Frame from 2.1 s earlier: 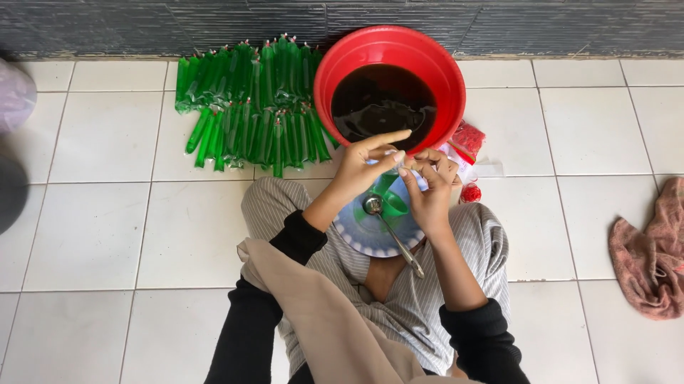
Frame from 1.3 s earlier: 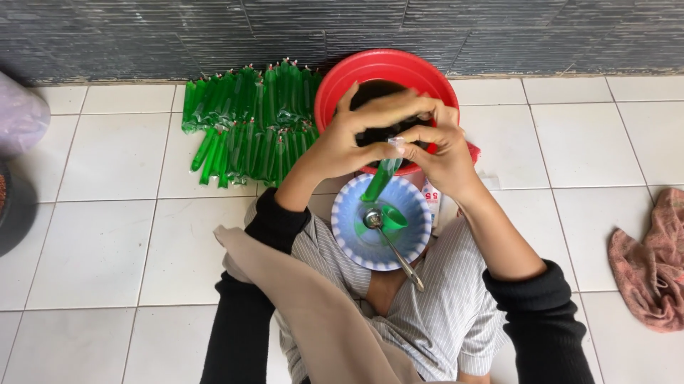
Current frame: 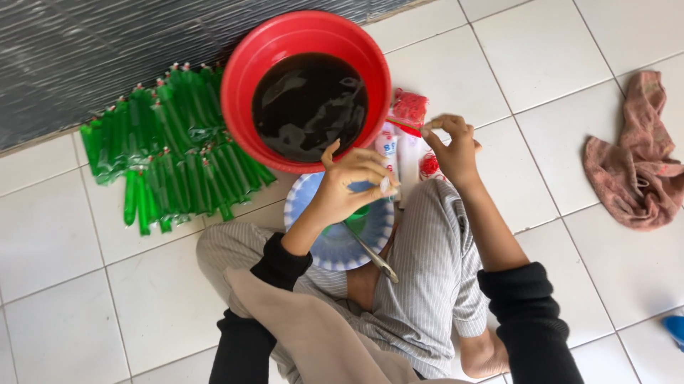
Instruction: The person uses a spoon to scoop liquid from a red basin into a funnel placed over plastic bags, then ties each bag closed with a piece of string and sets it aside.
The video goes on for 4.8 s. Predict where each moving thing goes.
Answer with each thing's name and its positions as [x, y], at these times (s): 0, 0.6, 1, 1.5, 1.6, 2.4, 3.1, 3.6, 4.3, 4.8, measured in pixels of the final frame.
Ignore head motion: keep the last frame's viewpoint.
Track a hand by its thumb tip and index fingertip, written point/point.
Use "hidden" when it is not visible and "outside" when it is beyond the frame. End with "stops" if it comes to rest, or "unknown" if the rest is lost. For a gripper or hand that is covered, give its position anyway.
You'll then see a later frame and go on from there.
plastic tube bag of green liquid: [363, 205] [388, 178] [359, 184] [327, 213] [327, 220] [297, 243] [293, 236] [349, 247] [321, 306] [270, 367]
red rubber band tie: hidden hidden [439, 159] [382, 157] [364, 162] [311, 210] [326, 179] [330, 221] [311, 196] [311, 260]
left hand: [394, 189]/[388, 192] [411, 178]/[410, 180] [383, 172]/[384, 173] [347, 198]/[338, 199] [346, 201]/[336, 202] [304, 228]/[296, 231] [300, 205]/[296, 206] [362, 231]/[352, 221] [309, 221]/[303, 212] [301, 288]/[277, 296]
right hand: [421, 132]/[425, 130] [432, 164]/[432, 163] [435, 159]/[438, 157] [394, 163]/[394, 162] [374, 168]/[373, 167] [311, 210]/[309, 203] [377, 161]/[382, 169] [327, 217]/[301, 248] [354, 166]/[334, 158] [332, 255]/[330, 253]

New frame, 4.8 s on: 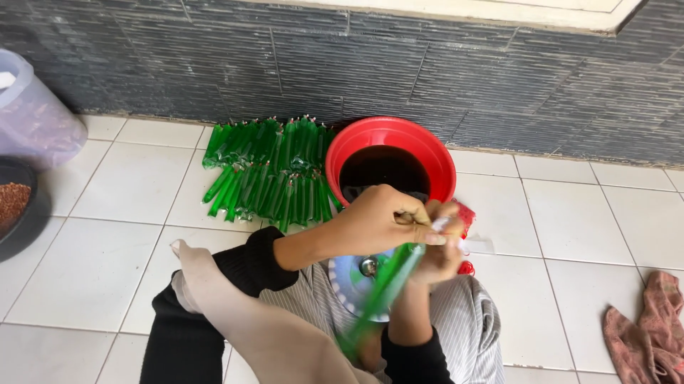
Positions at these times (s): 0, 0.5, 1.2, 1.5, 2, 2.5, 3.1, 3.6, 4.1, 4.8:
plastic tube bag of green liquid: [385, 291] [456, 283] [378, 266] [364, 264] [368, 263] [378, 264] [381, 260] [380, 261] [382, 264] [374, 249]
red rubber band tie: [438, 234] [416, 256] [391, 252] [384, 251] [373, 249] hidden hidden hidden hidden hidden
left hand: [437, 240]/[414, 242] [424, 251]/[411, 260] [383, 246]/[378, 249] [371, 244]/[369, 252] [364, 239]/[362, 245] [387, 241]/[384, 240] [389, 243]/[387, 240] [402, 252]/[404, 241] [388, 236]/[393, 245] [373, 230]/[377, 233]
right hand: [449, 240]/[438, 245] [406, 272]/[406, 268] [378, 266]/[377, 262] [362, 273]/[362, 274] [394, 256]/[385, 255] [383, 255]/[381, 248] [392, 254]/[392, 250] [396, 247]/[390, 244] [394, 242]/[395, 256] [379, 241]/[381, 223]

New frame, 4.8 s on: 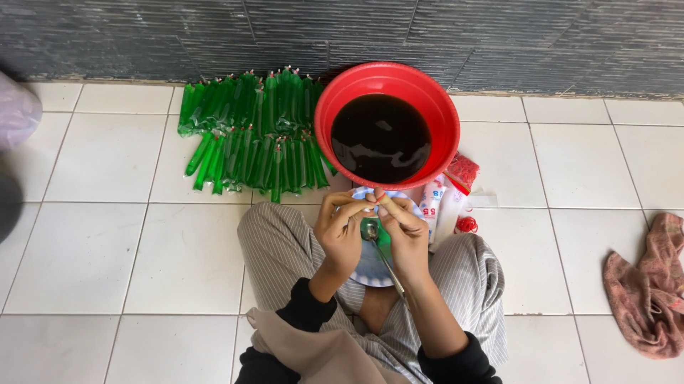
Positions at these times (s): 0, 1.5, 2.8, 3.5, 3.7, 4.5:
plastic tube bag of green liquid: [372, 222] [362, 247] [287, 156] hidden hidden hidden
left hand: [370, 203]/[375, 206] [370, 212]/[373, 207] [287, 178]/[283, 163] [320, 190]/[316, 172] [366, 204]/[370, 189] [467, 226]/[467, 218]
right hand: [377, 211]/[378, 191] [377, 219]/[374, 213] [296, 170]/[295, 157] [339, 187]/[347, 177] [401, 213]/[407, 205] [480, 211]/[491, 209]

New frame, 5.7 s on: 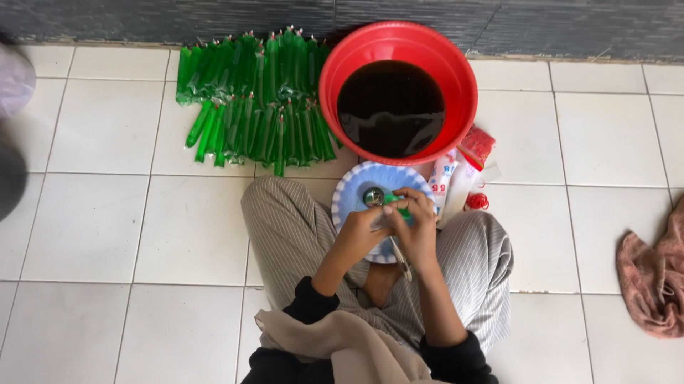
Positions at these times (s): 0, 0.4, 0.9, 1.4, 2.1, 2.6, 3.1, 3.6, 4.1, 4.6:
clear plastic tube bag: [383, 221] [377, 216] [373, 208] [375, 216] [376, 216] [376, 219] hidden hidden hidden [361, 195]
green plastic funnel: [398, 205] [392, 208] [408, 190] [422, 198] [400, 203] [393, 201] [355, 188] [357, 187] [370, 186] [372, 184]
metal spoon: [391, 237] [391, 237] [391, 237] [391, 237] [391, 237] [391, 237] [388, 217] [449, 134] [407, 128] [420, 142]
left hand: [395, 216]/[390, 224] [370, 217]/[371, 219] [372, 211]/[368, 210] [377, 214]/[376, 213] [380, 218]/[380, 210] [393, 216]/[385, 185] [353, 199]/[340, 176] [355, 197]/[346, 169] [362, 192]/[359, 161] [365, 196]/[361, 160]
right hand: [386, 208]/[388, 209] [393, 204]/[397, 195] [416, 208]/[417, 205] [427, 221]/[426, 222] [409, 224]/[403, 227] [396, 221]/[393, 218] [395, 233]/[398, 229] [459, 158]/[460, 158] [422, 137]/[419, 135] [431, 145]/[428, 145]

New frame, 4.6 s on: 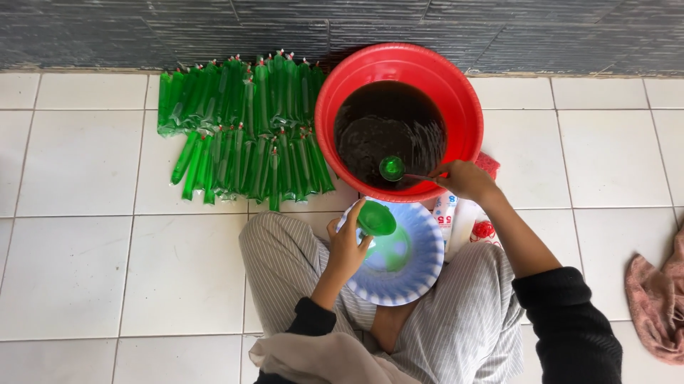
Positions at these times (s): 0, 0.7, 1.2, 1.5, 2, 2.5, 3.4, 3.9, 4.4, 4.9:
clear plastic tube bag: [366, 237] [396, 224] [402, 246] [388, 244] [375, 223] [368, 201] [368, 233] [397, 260] [387, 259] [376, 239]
green plastic funnel: [375, 219] [406, 199] [410, 203] [408, 207] [390, 187] [376, 172] [374, 208] [405, 220] [401, 215] [387, 199]
metal spoon: [425, 177] [463, 220] [464, 232] [462, 237] [480, 179] [423, 170] [477, 195] [473, 235] [472, 247] [478, 202]
left hand: [370, 236]/[364, 200] [401, 213]/[389, 180] [406, 220]/[393, 178] [408, 221]/[396, 176] [389, 201]/[377, 158] [380, 187]/[363, 149] [378, 221]/[358, 185] [405, 237]/[392, 195] [398, 233]/[392, 188] [390, 219]/[378, 176]
right hand: [437, 180]/[433, 179] [480, 232]/[472, 219] [494, 256]/[483, 246] [505, 262]/[477, 245] [502, 200]/[496, 192] [436, 178]/[430, 177] [491, 202]/[484, 196] [483, 243]/[490, 242] [493, 264]/[494, 262] [493, 220]/[497, 220]

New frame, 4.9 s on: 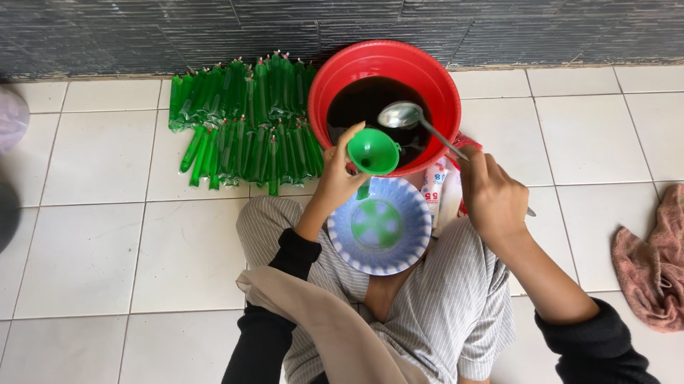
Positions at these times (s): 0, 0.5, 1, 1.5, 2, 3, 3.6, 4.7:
clear plastic tube bag: [363, 189] [362, 177] [355, 175] [354, 184] [369, 195] [361, 190] [359, 192] [366, 216]
green plastic funnel: [372, 151] [361, 144] [351, 142] [358, 158] [375, 160] [369, 151] [366, 161] [403, 212]
metal spoon: [450, 146] [416, 141] [407, 155] [442, 133] [447, 153] [464, 144] [402, 204] [384, 251]
left hand: [376, 172]/[362, 130] [368, 166]/[352, 129] [358, 163]/[340, 129] [365, 174]/[347, 139] [386, 171]/[362, 123] [380, 168]/[358, 116] [371, 176]/[351, 132] [375, 212]/[363, 182]
right hand: [463, 159]/[466, 158] [430, 155]/[423, 148] [413, 158]/[415, 159] [455, 135]/[457, 135] [462, 157]/[466, 150] [475, 162]/[483, 161] [409, 222]/[409, 215] [426, 213]/[428, 214]

